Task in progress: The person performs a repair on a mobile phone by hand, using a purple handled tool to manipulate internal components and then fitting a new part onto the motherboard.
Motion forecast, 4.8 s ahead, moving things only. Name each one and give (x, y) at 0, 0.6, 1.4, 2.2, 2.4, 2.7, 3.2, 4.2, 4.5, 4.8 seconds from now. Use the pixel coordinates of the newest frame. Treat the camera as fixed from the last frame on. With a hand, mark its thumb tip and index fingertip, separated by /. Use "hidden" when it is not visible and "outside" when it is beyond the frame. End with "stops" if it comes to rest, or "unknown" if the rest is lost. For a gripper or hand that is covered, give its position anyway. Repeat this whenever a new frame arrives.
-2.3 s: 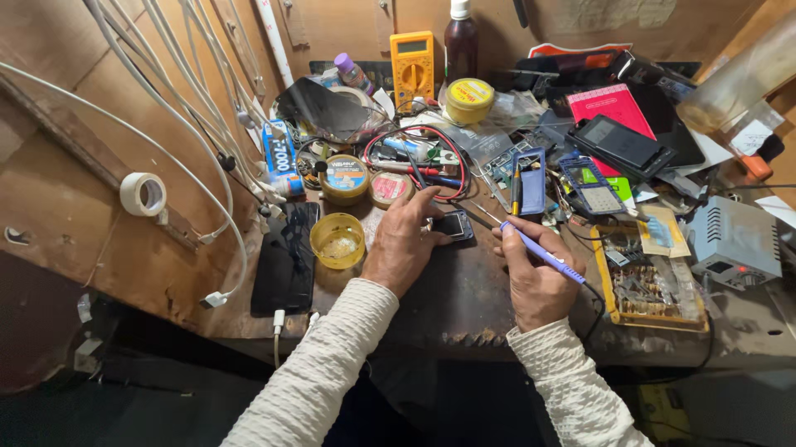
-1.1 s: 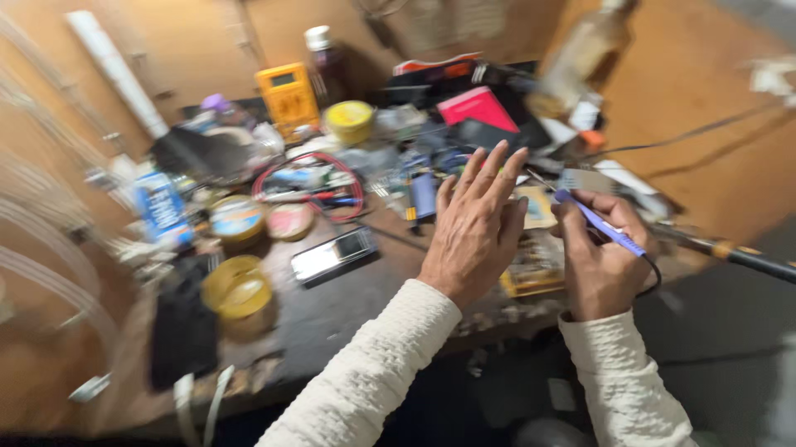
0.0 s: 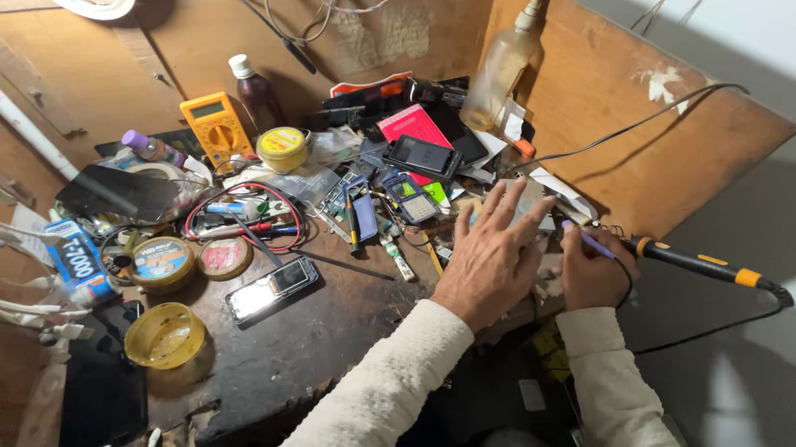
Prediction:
purple-handled soldering iron: (593, 243) (591, 243) (564, 237) stops
opened keypad phone body: (274, 291) (274, 291) (274, 291) (284, 300) (290, 304) (296, 304) (299, 301) (293, 297) (295, 300) (297, 304)
left hand: (537, 245)/(546, 198) (524, 248)/(523, 188) (278, 261)/(259, 214) (283, 331)/(243, 291) (299, 336)/(261, 296) (268, 327)/(246, 289) (273, 325)/(250, 280) (266, 331)/(228, 282) (269, 337)/(234, 278) (252, 330)/(224, 281)
right hand: (569, 223)/(573, 233) (567, 230)/(554, 244) (322, 228)/(319, 216) (318, 274)/(313, 253) (315, 274)/(306, 252) (301, 309)/(315, 263) (294, 329)/(313, 265) (280, 299)/(295, 255) (283, 299)/(297, 253) (311, 297)/(327, 259)

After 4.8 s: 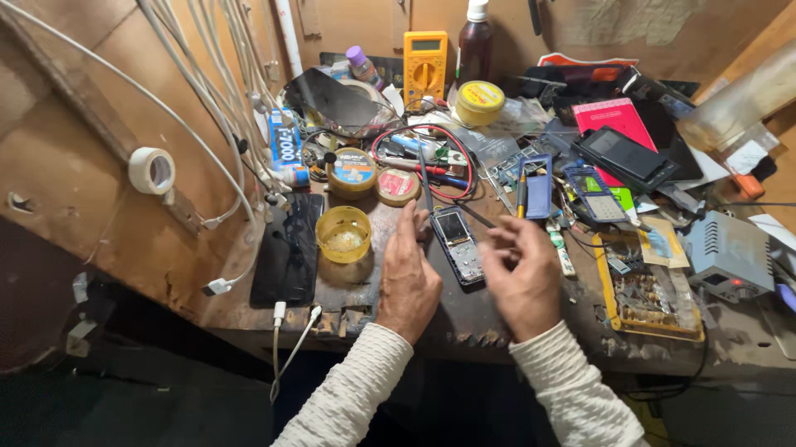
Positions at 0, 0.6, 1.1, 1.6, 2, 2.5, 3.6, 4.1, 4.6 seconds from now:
left hand: (414, 253)/(410, 199) (430, 247)/(427, 225) (470, 279)/(444, 238) (472, 280)/(444, 237) (475, 283)/(446, 223) (478, 281)/(446, 225) (471, 286)/(432, 215) (463, 287)/(428, 212) (473, 290)/(433, 231)
right hand: (477, 246)/(502, 217) (492, 249)/(500, 243) (468, 243)/(477, 240) (472, 239)/(482, 240) (468, 242)/(478, 239) (471, 240)/(480, 240) (467, 244)/(475, 240) (459, 266)/(482, 238) (481, 241)/(480, 234)

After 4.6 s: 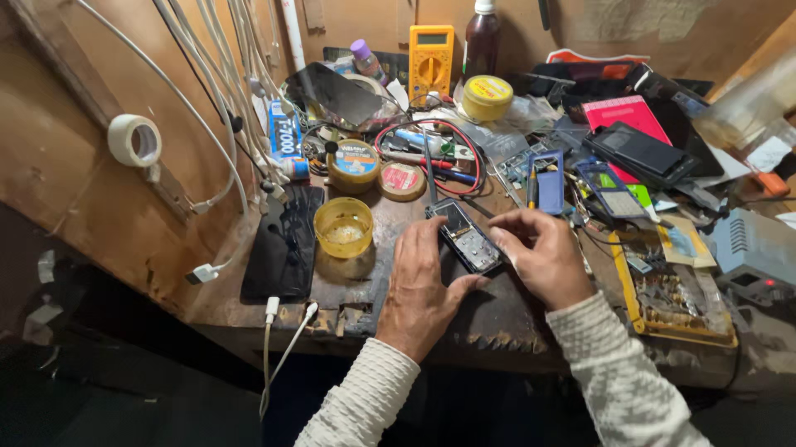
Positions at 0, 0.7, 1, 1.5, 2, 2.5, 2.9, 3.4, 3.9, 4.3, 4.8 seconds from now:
translucent keypad dome sheet: (475, 251) (471, 253) (471, 253) (473, 253) (472, 251) (502, 226) (485, 241) (494, 235) (474, 252) stops
left hand: (483, 282)/(441, 218) (476, 283)/(445, 228) (475, 284)/(444, 230) (475, 284)/(442, 230) (475, 282)/(442, 228) (473, 281)/(440, 227) (475, 281)/(442, 228) (472, 281)/(449, 239) (468, 280)/(454, 255) (475, 287)/(465, 259) (480, 291)/(467, 252)
right hand: (490, 232)/(489, 226) (472, 245)/(479, 235) (473, 245)/(479, 238) (479, 238)/(479, 231) (471, 244)/(480, 236) (511, 213)/(513, 210) (495, 233)/(495, 227) (506, 223)/(504, 221) (483, 237)/(484, 236) stops

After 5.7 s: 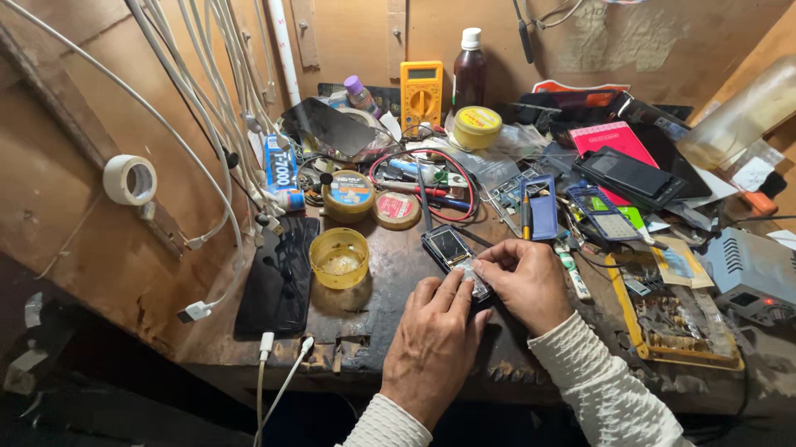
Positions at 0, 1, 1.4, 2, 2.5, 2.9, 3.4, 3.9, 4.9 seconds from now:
left hand: (486, 318)/(468, 277) (480, 314)/(465, 278) (476, 311)/(463, 277) (475, 313)/(469, 273) (473, 307)/(465, 276) (472, 310)/(464, 274) (466, 315)/(464, 291) (466, 311)/(462, 287) (465, 310)/(461, 294)
right hand: (477, 263)/(482, 263) (484, 266)/(498, 267) (488, 275)/(482, 252) (489, 287)/(478, 251) (506, 274)/(501, 240) (490, 285)/(474, 259) (437, 247)/(451, 234) (432, 249)/(449, 233) (434, 254)/(435, 236)

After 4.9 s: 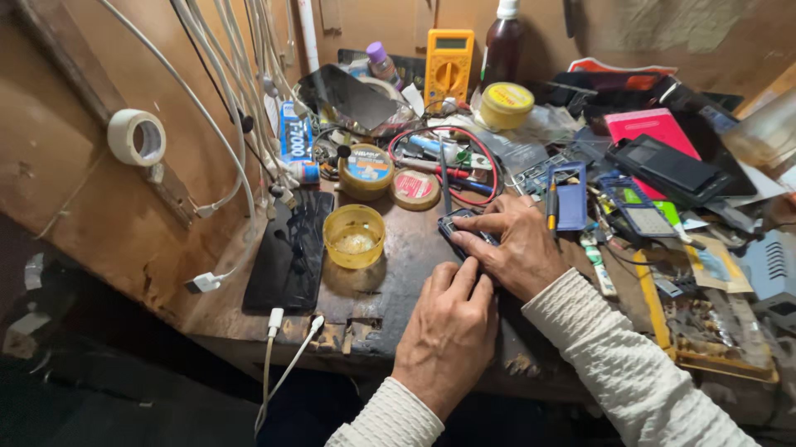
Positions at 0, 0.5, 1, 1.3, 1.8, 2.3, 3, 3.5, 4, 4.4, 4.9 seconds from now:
opened keypad phone body: (471, 246) (480, 252) (480, 251) (484, 256) (488, 253) (490, 261) (490, 261) (486, 261) (484, 258) (487, 254) (483, 248)
blue phone front cover with keypad: (637, 209) (637, 209) (637, 209) (637, 209) (632, 199) (594, 206) (497, 234) (448, 277) (425, 210) (418, 215) (418, 215)
left hand: (489, 302)/(486, 284) (488, 302)/(488, 268) (494, 303)/(488, 269) (496, 305)/(488, 272) (501, 302)/(486, 262) (459, 247)/(450, 223) (468, 221)/(464, 213) (428, 256)/(417, 238) (408, 208)/(389, 164) (453, 288)/(467, 233) (493, 315)/(486, 265)
right hand: (457, 240)/(459, 221) (518, 251)/(520, 232) (502, 267)/(508, 252) (540, 245)/(552, 230) (619, 218)/(661, 205) (571, 225)/(623, 174) (576, 232)/(541, 233) (508, 271)/(514, 249) (507, 269)/(515, 247) (501, 272)/(509, 245) (504, 272)/(505, 247)

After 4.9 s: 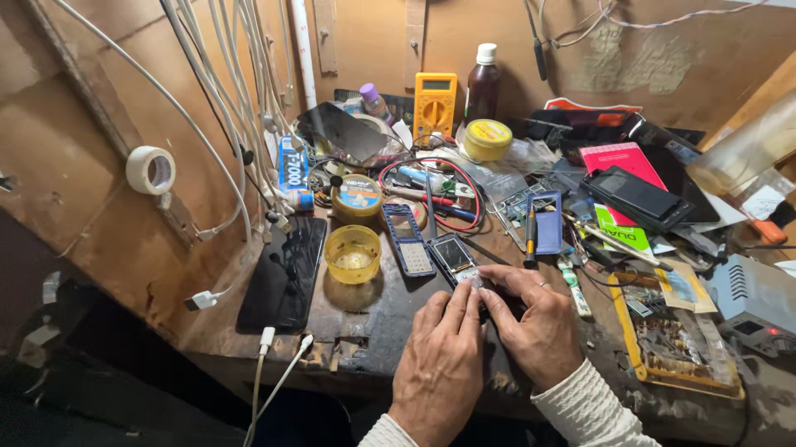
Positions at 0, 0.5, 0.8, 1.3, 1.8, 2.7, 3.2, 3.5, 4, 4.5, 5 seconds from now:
opened keypad phone body: (461, 268) (457, 266) (457, 269) (462, 268) (466, 263) (472, 256) (473, 252) (474, 255) (477, 246) (469, 236) (459, 233)
left hand: (476, 332)/(469, 285) (478, 333)/(468, 287) (481, 332)/(468, 290) (484, 327)/(476, 283) (490, 335)/(479, 283) (487, 331)/(479, 279) (485, 334)/(480, 279) (487, 329)/(479, 278) (473, 323)/(477, 276) (481, 323)/(479, 272) (480, 324)/(473, 270)
right hand: (487, 292)/(488, 269) (485, 293)/(484, 268) (498, 288)/(495, 268) (502, 285)/(501, 272) (500, 288)/(500, 272) (498, 299)/(491, 263) (494, 300)/(490, 258) (491, 306)/(483, 263) (513, 308)/(493, 258) (505, 303)/(485, 254) (497, 299)/(484, 251)

